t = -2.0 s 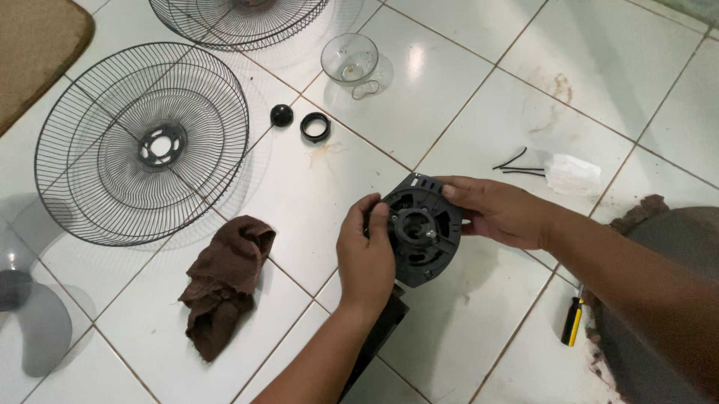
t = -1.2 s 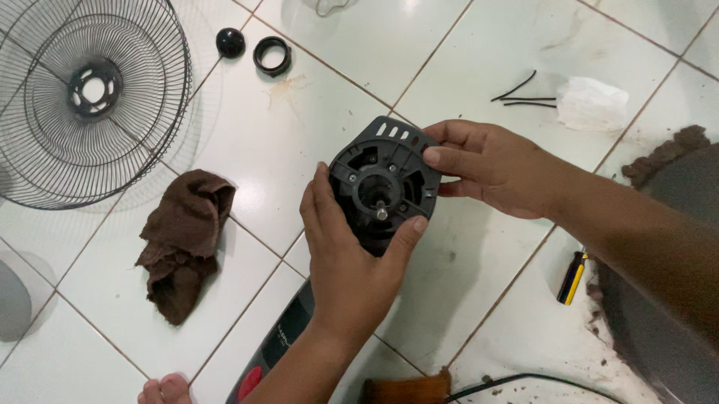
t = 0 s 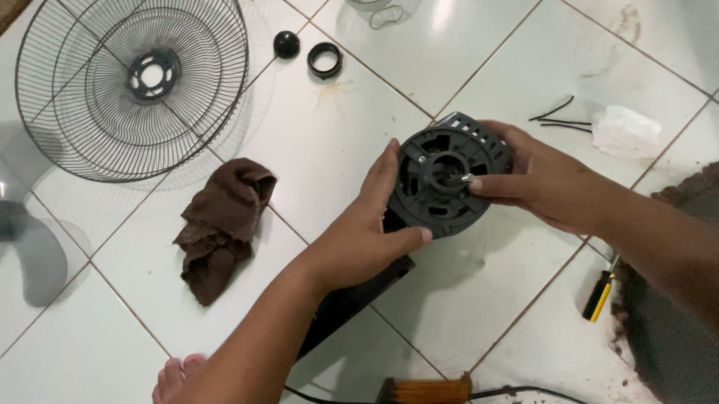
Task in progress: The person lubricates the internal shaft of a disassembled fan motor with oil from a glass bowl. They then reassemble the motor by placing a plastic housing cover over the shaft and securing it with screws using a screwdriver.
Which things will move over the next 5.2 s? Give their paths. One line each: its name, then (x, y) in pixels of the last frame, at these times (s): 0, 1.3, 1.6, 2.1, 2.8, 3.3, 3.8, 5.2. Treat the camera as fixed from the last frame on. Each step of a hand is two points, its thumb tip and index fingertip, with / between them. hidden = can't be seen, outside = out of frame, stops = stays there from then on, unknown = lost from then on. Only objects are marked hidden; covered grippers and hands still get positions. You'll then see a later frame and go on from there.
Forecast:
black fan motor with housing cover and stand column: (444, 183) (440, 188) (452, 194) (444, 214) (448, 218) (450, 201) (451, 199) (450, 179)
left hand: (431, 237)/(389, 138) (394, 222)/(381, 153) (395, 216)/(398, 166) (395, 236)/(393, 178) (399, 231)/(396, 174) (400, 214)/(402, 171) (398, 212)/(403, 169) (427, 71)/(428, 85)
right hand: (471, 189)/(471, 130) (467, 185)/(473, 122) (437, 161)/(457, 115) (409, 211)/(441, 134) (418, 211)/(442, 134) (423, 198)/(441, 132) (428, 196)/(445, 131) (505, 99)/(477, 133)

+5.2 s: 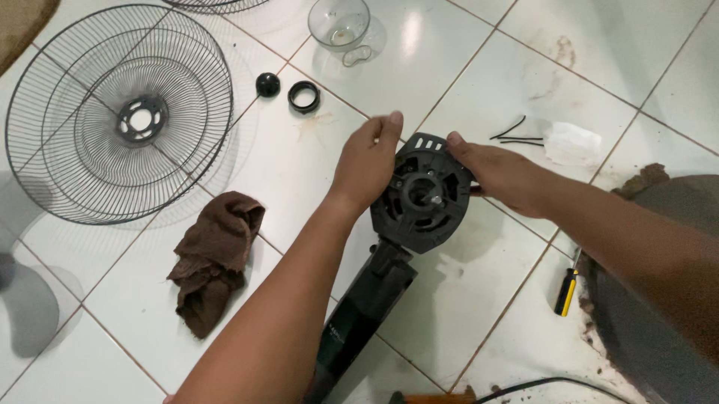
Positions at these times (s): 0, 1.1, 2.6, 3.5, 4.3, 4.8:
black fan motor with housing cover and stand column: (419, 200) (404, 195) (429, 204) (430, 200) (418, 214) (430, 202)
yellow and black screwdriver: (571, 276) (562, 280) (548, 118) (530, 115) (574, 67) (550, 92)
left hand: (392, 112)/(394, 122) (422, 252)/(405, 251) (439, 261)/(418, 261) (449, 264)/(419, 266) (435, 266)/(411, 260) (446, 259)/(419, 262)
right hand: (457, 132)/(439, 159) (548, 280)/(574, 273) (553, 138)/(558, 123) (523, 103)/(536, 85) (503, 110)/(513, 102) (499, 132)/(505, 113)

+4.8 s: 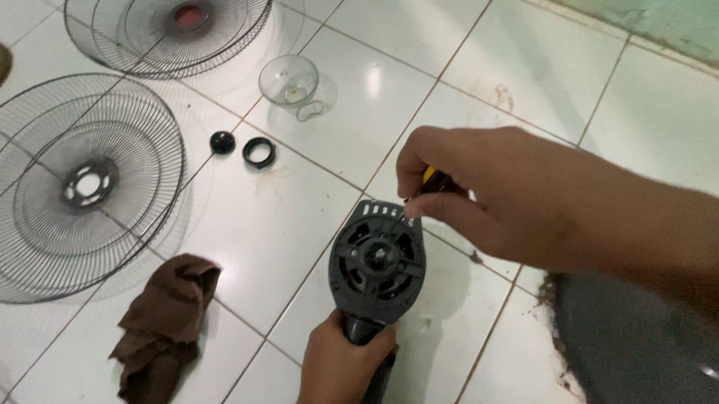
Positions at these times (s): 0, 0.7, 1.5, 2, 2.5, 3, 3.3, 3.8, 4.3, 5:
black fan motor with housing cover and stand column: (376, 265) (379, 270) (381, 280) (381, 285) (379, 282) (384, 282) (381, 288) (369, 282) (380, 284) (397, 300)
yellow and black screwdriver: (427, 187) (365, 175) (417, 187) (411, 226) (426, 189) (407, 199) (410, 216) (388, 243) (377, 232) (392, 277)
left hand: (395, 325)/(372, 328) (395, 339)/(372, 344) (395, 348)/(376, 346) (399, 352)/(387, 349) (394, 360)/(379, 360) (393, 362)/(378, 358) (390, 360)/(375, 363) (386, 354)/(370, 356) (388, 360)/(373, 361) (398, 376)/(381, 370)
right hand: (408, 211)/(416, 189) (361, 201)/(374, 178) (405, 204)/(430, 179) (417, 238)/(433, 217) (421, 190)/(435, 177) (406, 208)/(408, 193) (410, 229)/(433, 206) (392, 247)/(392, 227) (374, 223)/(396, 204) (391, 274)/(410, 251)

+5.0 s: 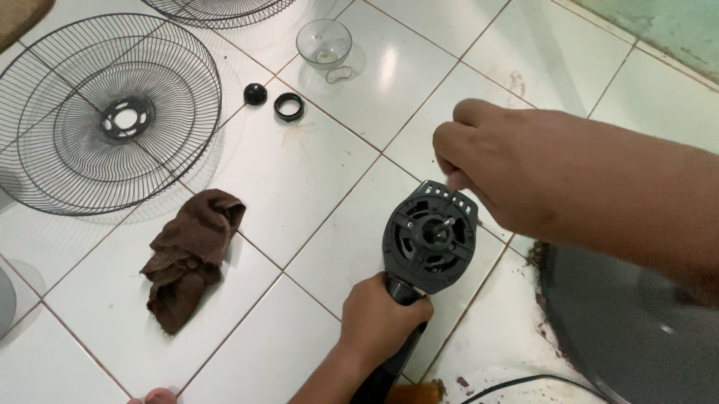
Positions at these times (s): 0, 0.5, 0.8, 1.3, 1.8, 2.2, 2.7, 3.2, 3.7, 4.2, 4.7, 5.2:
black fan motor with housing cover and stand column: (428, 240) (425, 239) (424, 238) (424, 236) (424, 238) (427, 235) (426, 235) (427, 233) (427, 234) (422, 231) (425, 218) (429, 219)
yellow and black screwdriver: (452, 193) (464, 198) (470, 196) (460, 193) (468, 192) (472, 180) (484, 173) (476, 176) (478, 180) (483, 188) (499, 167) (512, 170)
left hand: (427, 303)/(407, 302) (425, 300)/(408, 300) (424, 298)/(404, 297) (425, 296)/(404, 297) (425, 295)/(406, 297) (426, 296)/(405, 296) (425, 294)/(405, 294) (426, 291)/(405, 290) (426, 290)/(405, 289) (407, 289)/(388, 280) (375, 256)/(374, 238) (381, 257)/(379, 229)
right hand: (454, 187)/(468, 173) (486, 196)/(497, 181) (484, 195)/(497, 185) (496, 201)/(474, 180) (477, 204)/(466, 181) (471, 187)/(483, 171) (478, 193)/(514, 176) (485, 198)/(502, 176) (498, 190)/(486, 174) (482, 203)/(484, 180) (491, 187)/(490, 158) (499, 190)/(521, 172)

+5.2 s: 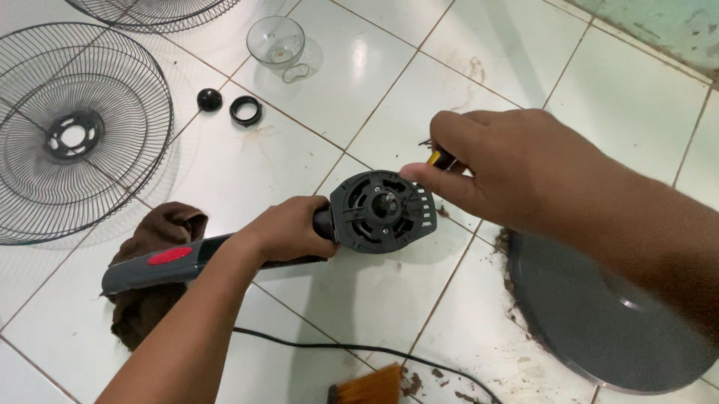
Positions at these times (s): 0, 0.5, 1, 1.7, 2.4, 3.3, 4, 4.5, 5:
yellow and black screwdriver: (436, 160) (432, 171) (419, 179) (425, 175) (420, 156) (391, 166) (373, 166) (372, 175) (369, 182)
left hand: (328, 256)/(328, 226) (329, 254)/(327, 227) (328, 253)/(326, 228) (328, 254)/(323, 232) (383, 270)/(352, 267) stops
right hand: (422, 182)/(447, 162) (448, 183)/(452, 163) (438, 203)/(444, 176) (415, 186)/(448, 182) (429, 166)/(436, 149) (389, 180)/(396, 157) (380, 179)/(384, 154) (383, 181)/(396, 163) (391, 178)/(389, 159)

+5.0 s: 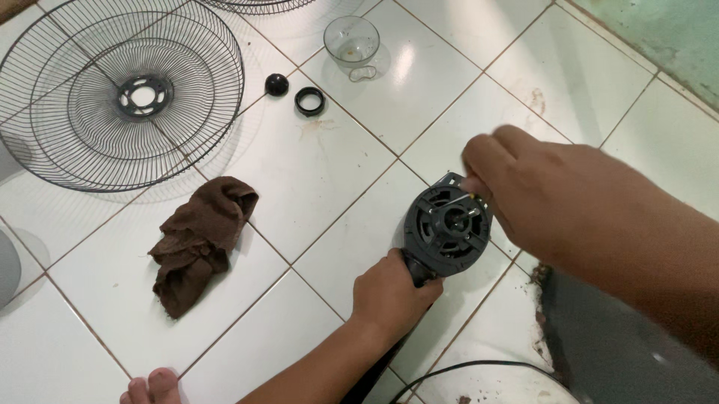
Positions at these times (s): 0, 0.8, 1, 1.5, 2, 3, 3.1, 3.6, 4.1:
yellow and black screwdriver: (470, 193) (487, 185) (479, 189) (472, 182) (470, 185) (471, 186) (478, 193) (476, 180) (475, 182)
right hand: (497, 193)/(494, 174) (490, 182)/(495, 164) (490, 190)/(511, 177) (481, 180)/(472, 162) (479, 179)/(504, 169) (488, 185)/(499, 168) (485, 186)/(496, 168) (486, 182)/(487, 165) (474, 195)/(493, 172)

